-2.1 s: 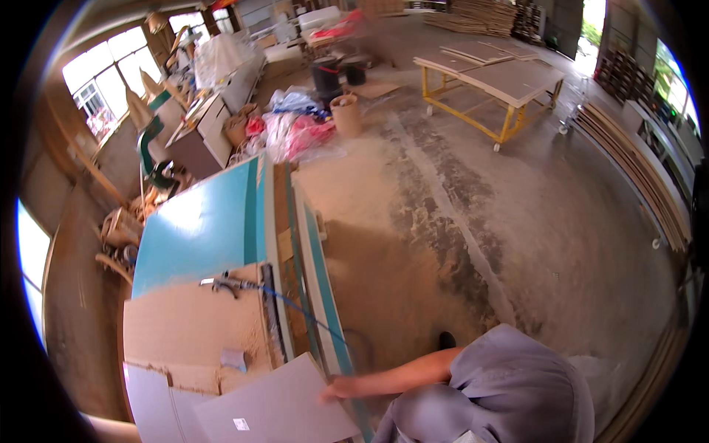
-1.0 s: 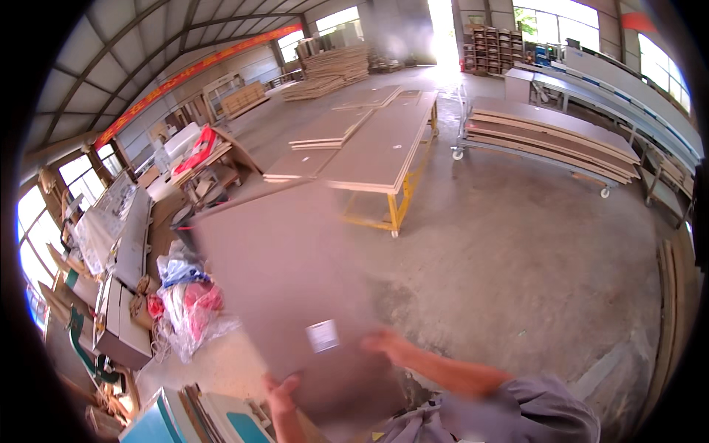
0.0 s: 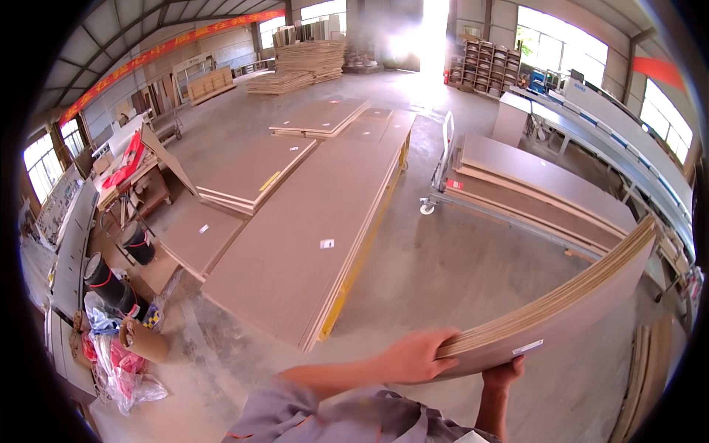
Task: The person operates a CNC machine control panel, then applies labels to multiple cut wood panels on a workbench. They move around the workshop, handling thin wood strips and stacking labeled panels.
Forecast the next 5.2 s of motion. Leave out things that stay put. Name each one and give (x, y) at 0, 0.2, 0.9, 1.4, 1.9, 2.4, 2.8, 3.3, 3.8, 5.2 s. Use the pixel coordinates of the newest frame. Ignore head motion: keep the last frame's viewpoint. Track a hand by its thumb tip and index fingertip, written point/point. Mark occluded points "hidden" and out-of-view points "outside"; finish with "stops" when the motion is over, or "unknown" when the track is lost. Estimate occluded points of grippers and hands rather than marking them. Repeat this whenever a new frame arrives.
stack of short gray-brown wood panels: (537, 329) (526, 264) (468, 141) (447, 117) (446, 112) (445, 106) (435, 105) (413, 120) (399, 133) (393, 136)
left hand: (453, 360)/(453, 337) (487, 265)/(486, 251) (437, 137)/(433, 131) (425, 110)/(424, 105) (428, 105)/(424, 98) (430, 97)/(430, 88) (416, 101)/(414, 94) (394, 126)/(387, 132) (389, 137)/(383, 144) (419, 198)/(417, 207)
right hand: (524, 358)/(514, 333) (523, 305)/(513, 286) (483, 155)/(475, 151) (463, 127)/(457, 125) (458, 118)/(450, 116) (454, 115)/(447, 113) (450, 110)/(443, 112) (428, 119)/(424, 124) (411, 132)/(411, 140) (404, 152)/(405, 157)

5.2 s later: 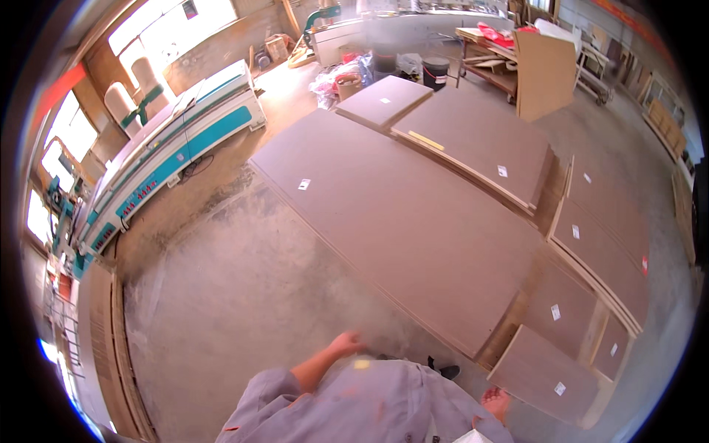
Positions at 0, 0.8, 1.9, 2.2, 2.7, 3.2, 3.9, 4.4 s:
small blue-gray sandpaper piece: hidden hidden (175, 111) (175, 111) (175, 111) (175, 111) (178, 109) (163, 121)
left hand: (362, 345)/(357, 339) (260, 329)/(259, 331) (178, 254)/(179, 257) (184, 257)/(186, 260) (149, 211)/(149, 213) (156, 202)/(155, 205) (149, 162)/(150, 164) (160, 151)/(161, 155)
right hand: (504, 388)/(496, 388) (320, 267)/(321, 269) (232, 208)/(233, 210) (186, 177)/(187, 178) (180, 170)/(180, 172) (169, 151)/(169, 152) (184, 114)/(187, 110) (173, 125)/(172, 125)

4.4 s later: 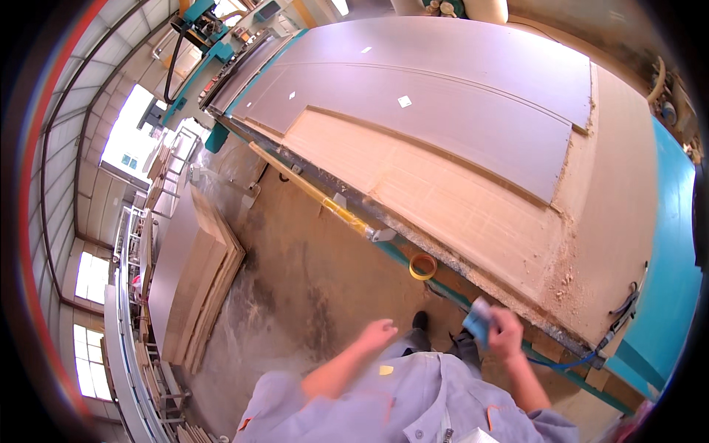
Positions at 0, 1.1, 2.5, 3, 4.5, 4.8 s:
stack of long gray-brown wood panels: (427, 114) (437, 112) (444, 250) (444, 388) outside outside
left hand: (396, 331)/(392, 326) (363, 312)/(363, 314) (384, 230)/(398, 227) (414, 220)/(423, 222) outside unknown
right hand: (500, 319)/(498, 309) (545, 216)/(548, 213) (526, 408)/(525, 399) outside outside outside

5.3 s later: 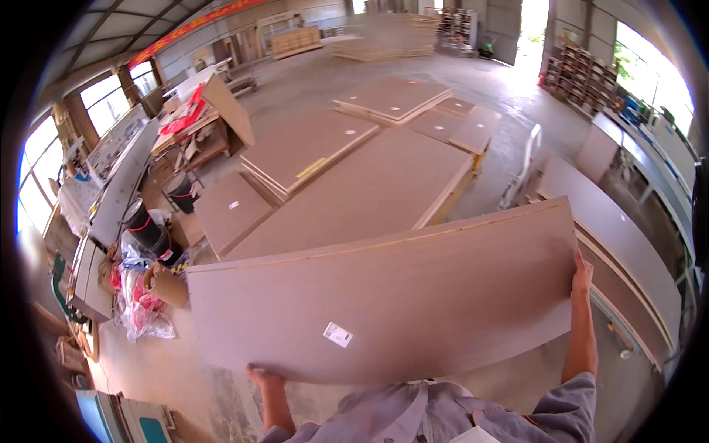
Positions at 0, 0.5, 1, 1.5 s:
stack of long gray-brown wood panels: (390, 307) (372, 244) (365, 246) (353, 253)
left hand: (246, 366)/(258, 358) (292, 343)/(299, 335) (343, 341)/(351, 348) (412, 370)/(413, 381)
right hand: (576, 251)/(568, 261) (477, 147)/(483, 152) (447, 143)/(452, 142) (391, 229)/(384, 220)

